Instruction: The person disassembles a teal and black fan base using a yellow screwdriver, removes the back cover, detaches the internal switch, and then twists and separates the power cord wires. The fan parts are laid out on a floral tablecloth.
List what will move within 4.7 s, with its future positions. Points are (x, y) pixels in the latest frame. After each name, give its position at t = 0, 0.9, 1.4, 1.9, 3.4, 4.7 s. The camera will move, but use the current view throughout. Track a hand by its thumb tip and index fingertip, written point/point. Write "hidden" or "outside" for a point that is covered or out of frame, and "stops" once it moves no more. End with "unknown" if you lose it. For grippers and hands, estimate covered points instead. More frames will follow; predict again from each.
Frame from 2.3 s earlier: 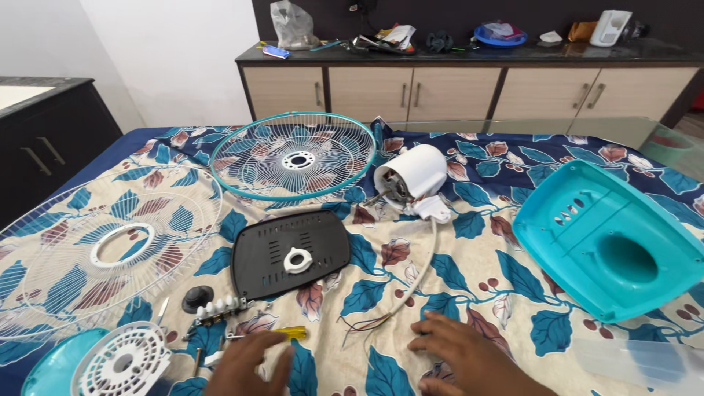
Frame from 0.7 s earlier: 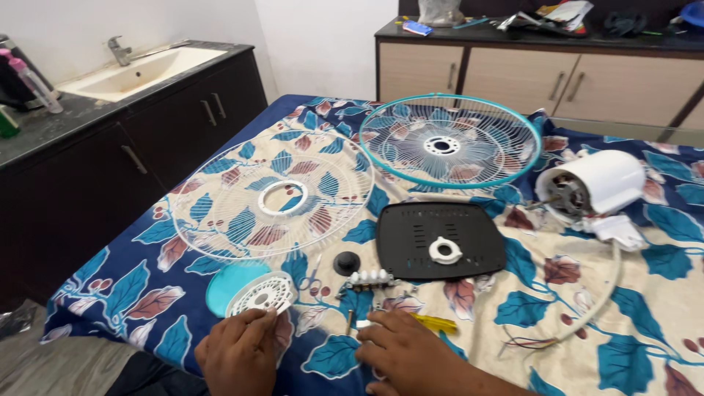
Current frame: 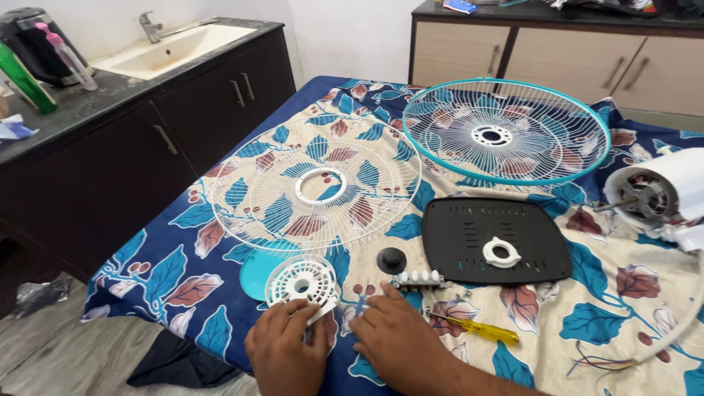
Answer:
small metal scissors: hidden hidden hidden (361, 327) outside (682, 346)
white motor cable with coloured wire ends: (673, 333) (673, 333) (673, 333) (673, 333) (695, 359) (676, 353)
left hand: (318, 319)/(313, 307) (318, 322)/(313, 310) (316, 320)/(312, 309) (314, 321)/(311, 310) (624, 394)/(592, 343) (645, 338)/(632, 340)
right hand: (358, 351)/(354, 322) (370, 349)/(354, 337) (372, 344)/(354, 337) (357, 355)/(372, 326) outside (677, 361)/(675, 346)

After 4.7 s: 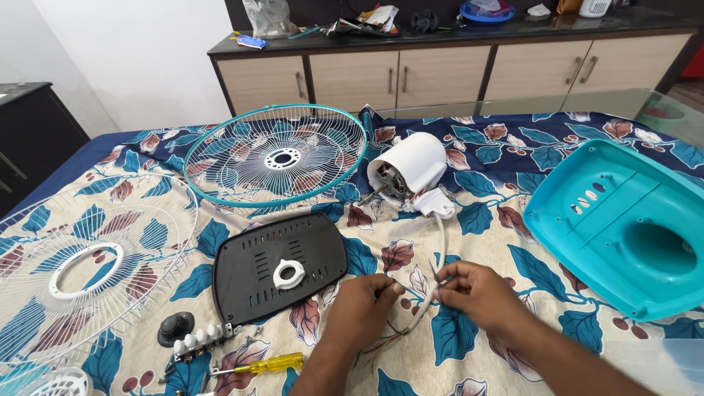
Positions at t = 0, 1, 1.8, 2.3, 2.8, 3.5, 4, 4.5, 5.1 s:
small metal scissors: (437, 280) (437, 305) (424, 323) (423, 319) (422, 311) (427, 314) (422, 305) stops
white motor cable with coloured wire ends: (433, 288) (458, 290) (451, 285) (452, 282) (451, 281) stops
left hand: (401, 291)/(398, 296) (411, 303)/(406, 298) (407, 308)/(399, 306) (411, 308)/(406, 303) (405, 302)/(407, 297) (411, 303)/(407, 301) (406, 300)/(403, 297) stops
right hand: (436, 295)/(436, 282) (437, 323)/(444, 307) (433, 347)/(432, 325) (428, 341)/(428, 320) (428, 332)/(424, 313) (428, 334)/(425, 314) (430, 328)/(423, 297) (428, 329)/(420, 299) (428, 326)/(417, 302)

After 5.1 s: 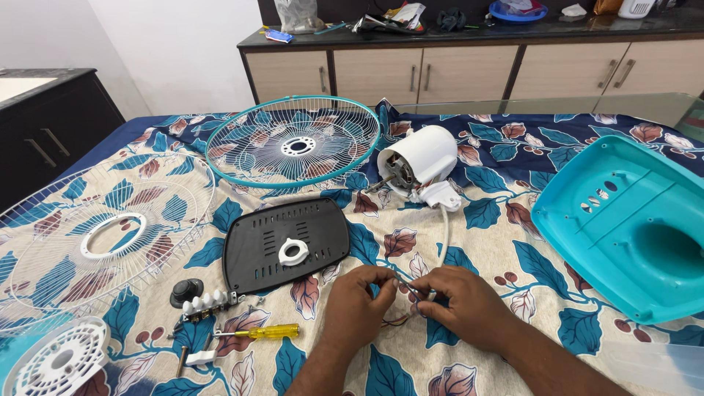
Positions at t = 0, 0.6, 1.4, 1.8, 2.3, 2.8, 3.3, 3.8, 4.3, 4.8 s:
small metal scissors: (414, 289) (425, 274) (435, 279) hidden hidden hidden (436, 272) hidden hidden hidden
white motor cable with coloured wire ends: (442, 261) (439, 267) (437, 278) (445, 262) (444, 261) (444, 263) (439, 273) (443, 265) (443, 257) (441, 267)
left hand: (395, 283)/(392, 279) (395, 281)/(395, 280) (402, 295)/(399, 274) (408, 304)/(404, 280) (406, 300)/(400, 277) (412, 304)/(406, 278) (407, 298)/(398, 273) (412, 307)/(404, 276) stops
right hand: (418, 311)/(411, 288) (428, 293)/(428, 272) (434, 291)/(422, 263) (418, 302)/(421, 295) (429, 283)/(427, 282) (417, 298)/(424, 299) (436, 277)/(432, 269) (419, 292)/(430, 302) (427, 296)/(420, 282) (417, 297)/(425, 300)

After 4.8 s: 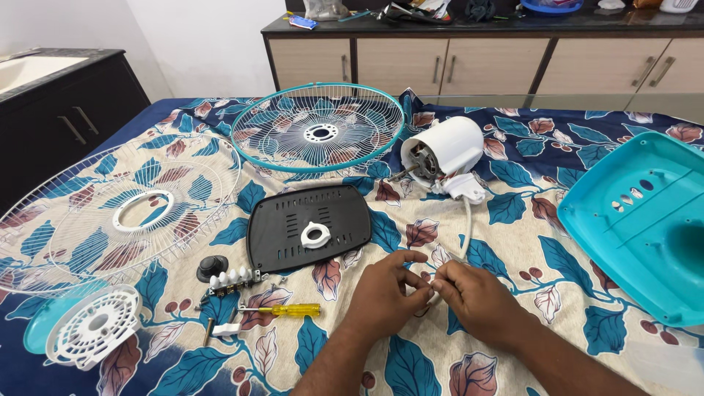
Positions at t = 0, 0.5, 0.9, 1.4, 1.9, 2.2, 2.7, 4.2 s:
right hand: (436, 284)/(443, 288) (448, 264)/(442, 276) (437, 285)/(444, 287) (451, 268)/(440, 276) (441, 278)/(446, 289) (452, 261)/(456, 290) (440, 281)/(447, 282) (460, 263)/(458, 283)

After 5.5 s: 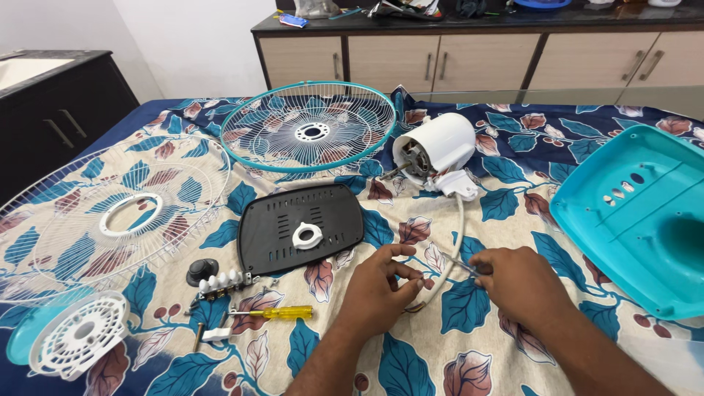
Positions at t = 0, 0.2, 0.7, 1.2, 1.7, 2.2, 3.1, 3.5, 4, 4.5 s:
small metal scissors: (463, 265) (465, 268) (439, 271) (436, 277) (441, 267) (435, 284) (439, 285) (438, 286) (439, 286) (443, 278)
white motor cable with coloured wire ends: (451, 263) (451, 264) (457, 248) (459, 247) (458, 250) (455, 259) stops
left hand: (418, 286)/(413, 252) (419, 285)/(414, 254) (426, 283)/(420, 251) (433, 287)/(426, 249) (423, 275)/(417, 250) (420, 272)/(418, 265) stops
right hand: (477, 285)/(474, 264) (477, 282)/(473, 263) (451, 284)/(445, 268) (441, 280)/(427, 268) (443, 277)/(429, 271) (442, 297)/(427, 294) (441, 302)/(428, 293) (441, 304)/(430, 292) (441, 303)/(430, 296) (441, 291)/(435, 281)

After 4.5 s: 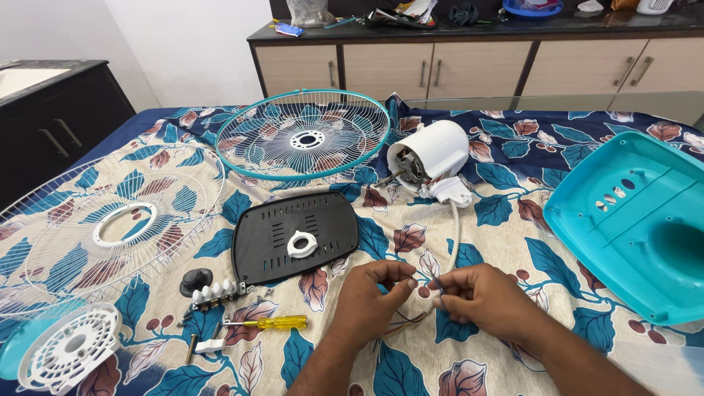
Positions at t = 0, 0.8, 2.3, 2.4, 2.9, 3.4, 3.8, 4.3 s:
small metal scissors: (438, 286) (495, 263) hidden hidden hidden (496, 286) stops
left hand: (414, 285)/(413, 277) (379, 268)/(375, 250) (421, 293)/(423, 288) (417, 294)/(419, 287) (410, 293)/(410, 293) stops
right hand: (436, 300)/(430, 290) (498, 267)/(497, 256) (437, 299)/(430, 281) (435, 296)/(432, 284) (444, 287)/(443, 291) (495, 269)/(499, 259) (495, 291)/(511, 279) (484, 296)/(488, 273)

